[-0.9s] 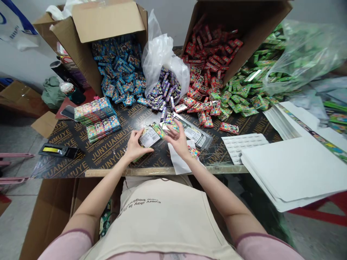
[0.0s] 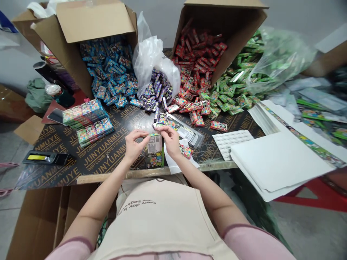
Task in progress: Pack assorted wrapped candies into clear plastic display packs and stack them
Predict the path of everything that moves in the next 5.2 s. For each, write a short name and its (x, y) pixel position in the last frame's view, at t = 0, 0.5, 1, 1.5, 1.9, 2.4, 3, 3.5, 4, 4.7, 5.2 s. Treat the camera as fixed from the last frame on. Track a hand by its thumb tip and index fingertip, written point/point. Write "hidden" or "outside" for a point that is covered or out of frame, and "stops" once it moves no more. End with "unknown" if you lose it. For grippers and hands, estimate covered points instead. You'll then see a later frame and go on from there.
clear plastic display pack with printed card: (155, 148) (157, 149) (157, 149) (157, 149) (155, 150) (154, 151) (138, 149) (130, 148) (148, 147) (152, 152) (153, 154)
left hand: (148, 135)/(149, 134) (152, 135)/(150, 136) (153, 137)/(158, 138) (152, 137)/(157, 138) (152, 137)/(151, 140) (154, 137)/(151, 140) (135, 148)/(137, 139) (146, 154)/(144, 148) (142, 134)/(143, 129) (150, 139)/(147, 138) (151, 143)/(154, 141)
right hand: (161, 130)/(159, 131) (159, 133)/(160, 133) (172, 138)/(173, 139) (174, 142)/(174, 143) (160, 132)/(163, 134) (152, 135)/(155, 135) (183, 137)/(181, 135) (183, 143)/(181, 143) (185, 143)/(182, 145) (156, 136)/(159, 127) (161, 139)/(162, 131)

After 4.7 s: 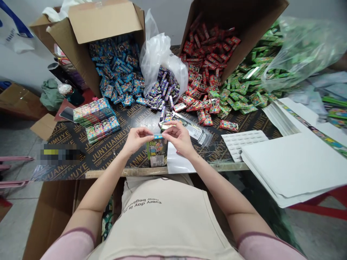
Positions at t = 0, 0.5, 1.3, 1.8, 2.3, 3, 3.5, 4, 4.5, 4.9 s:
clear plastic display pack with printed card: (158, 150) (159, 151) (157, 152) (153, 152) (144, 143) (100, 128) (99, 125) stops
clear plastic display pack with printed card: (190, 130) (190, 130) (190, 130) (190, 130) (190, 130) (187, 128) (168, 128) (150, 150) (151, 154) (153, 155)
left hand: (156, 138)/(153, 136) (157, 141)/(159, 140) (156, 140)/(155, 141) (159, 141)/(154, 141) (144, 143)/(143, 139) (116, 132)/(110, 120) (140, 134)/(129, 118) (153, 150)/(165, 150) (157, 157)/(164, 148) (158, 162)/(164, 147)
right hand: (161, 135)/(165, 126) (166, 138)/(168, 130) (155, 137)/(160, 139) (154, 137)/(159, 137) (170, 124)/(170, 121) (186, 133)/(187, 134) (176, 138)/(172, 130) (156, 136)/(160, 127) (155, 151)/(162, 142) (158, 161)/(155, 154)

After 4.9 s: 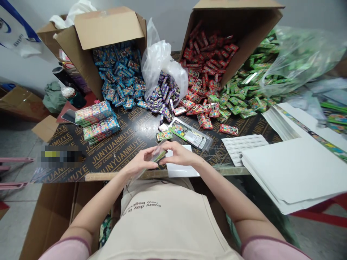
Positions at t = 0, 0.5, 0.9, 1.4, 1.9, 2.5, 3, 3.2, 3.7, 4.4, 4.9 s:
clear plastic display pack with printed card: (153, 157) (149, 160) (154, 159) (156, 140) (160, 147) (157, 151) (158, 156) (158, 156) (155, 158) (128, 151) (128, 149)
left hand: (158, 165)/(164, 150) (154, 156)/(158, 155) (153, 149)/(149, 157) (154, 148)/(153, 145) (159, 147)/(158, 143) (154, 137)/(156, 138) (159, 144)/(157, 144) (158, 144)/(158, 147) (155, 150)/(157, 141) (121, 156)/(112, 148) (120, 159)/(113, 151)
right hand: (158, 163)/(155, 157) (157, 147)/(156, 132) (157, 142)/(156, 137) (160, 151)/(159, 146) (174, 129)/(163, 133) (165, 134)/(163, 134) (164, 143)/(163, 143) (164, 142)/(163, 143) (159, 152)/(151, 145) (138, 119)/(137, 108) (118, 110)/(121, 100)

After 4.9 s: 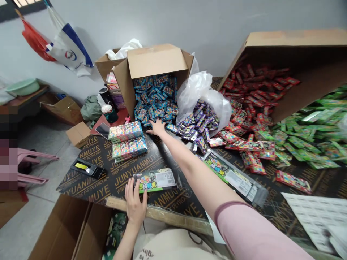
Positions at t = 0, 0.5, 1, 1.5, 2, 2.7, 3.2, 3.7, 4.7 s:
clear plastic display pack with printed card: (155, 181) (155, 181) (151, 182) (151, 182) (151, 182) (153, 185) (154, 187) (162, 189) (164, 192)
blue wrapped candy: (151, 132) (154, 138) (161, 167) (189, 212) (181, 188) (178, 171) (185, 184) (190, 185) (189, 194)
blue wrapped candy: hidden (164, 136) (181, 158) stops
blue wrapped candy: (172, 129) (175, 134) (179, 139) stops
left hand: (144, 190)/(139, 179) (142, 190)/(140, 180) (162, 170)/(164, 166) (185, 203)/(184, 203) (188, 189)/(184, 183) (176, 177)/(172, 171) (183, 183)/(179, 178) (168, 197)/(172, 169) (169, 201)/(170, 170)
right hand: (147, 130)/(150, 120) (157, 141)/(155, 135) (167, 172)/(162, 161) (192, 230)/(180, 192) (182, 206)/(183, 174) (181, 175)/(178, 166) (182, 195)/(188, 171) (186, 197)/(191, 174) (187, 208)/(188, 184)

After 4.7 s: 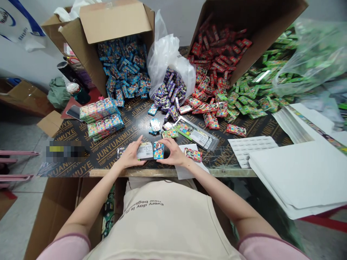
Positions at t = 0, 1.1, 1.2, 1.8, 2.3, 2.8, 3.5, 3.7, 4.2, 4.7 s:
purple wrapped candy: (168, 126) (168, 126) (168, 126) (168, 126) (168, 126) (168, 126) (159, 122) (154, 141) (161, 138) (163, 150)
left hand: (145, 160)/(142, 135) (147, 160)/(150, 137) (148, 161)/(151, 137) (151, 161)/(149, 135) (150, 162)/(147, 134) (152, 156)/(149, 138) (156, 146)/(151, 137) (152, 138)/(152, 138) (156, 142)/(156, 143) (148, 160)/(148, 138)
right hand: (158, 160)/(157, 143) (159, 160)/(157, 144) (158, 161)/(156, 144) (156, 160)/(156, 144) (156, 160)/(160, 145) (155, 162)/(160, 141) (158, 129)/(160, 114) (155, 145)/(148, 131) (159, 146)/(161, 128) (164, 156)/(160, 139)

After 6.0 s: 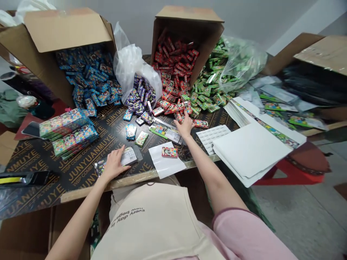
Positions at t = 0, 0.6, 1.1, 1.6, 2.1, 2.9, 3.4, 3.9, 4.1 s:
clear plastic display pack with printed card: (118, 161) (111, 163) (117, 159) (115, 160) (118, 160) (117, 159) (114, 159) (120, 156) (122, 153)
green wrapped candy: (142, 139) (142, 139) (142, 139) (142, 139) (142, 139) (142, 139) (141, 135) (136, 147) (136, 144)
red wrapped candy: (179, 118) (134, 152) (140, 150) (138, 153) (140, 150) hidden hidden hidden hidden
left hand: (129, 164)/(124, 145) (137, 146)/(137, 151) (126, 166)/(122, 144) (124, 168)/(118, 142) (125, 168)/(117, 141) (126, 165)/(115, 142) (122, 166)/(114, 143) (127, 166)/(115, 140) (130, 163)/(115, 138)
right hand: (177, 119)/(184, 112) (137, 164)/(135, 141) (142, 157)/(141, 143) (140, 161)/(139, 143) (144, 158)/(142, 138) (139, 145)/(141, 130) (138, 146)/(136, 124) (137, 159)/(135, 132) (139, 152)/(134, 133)

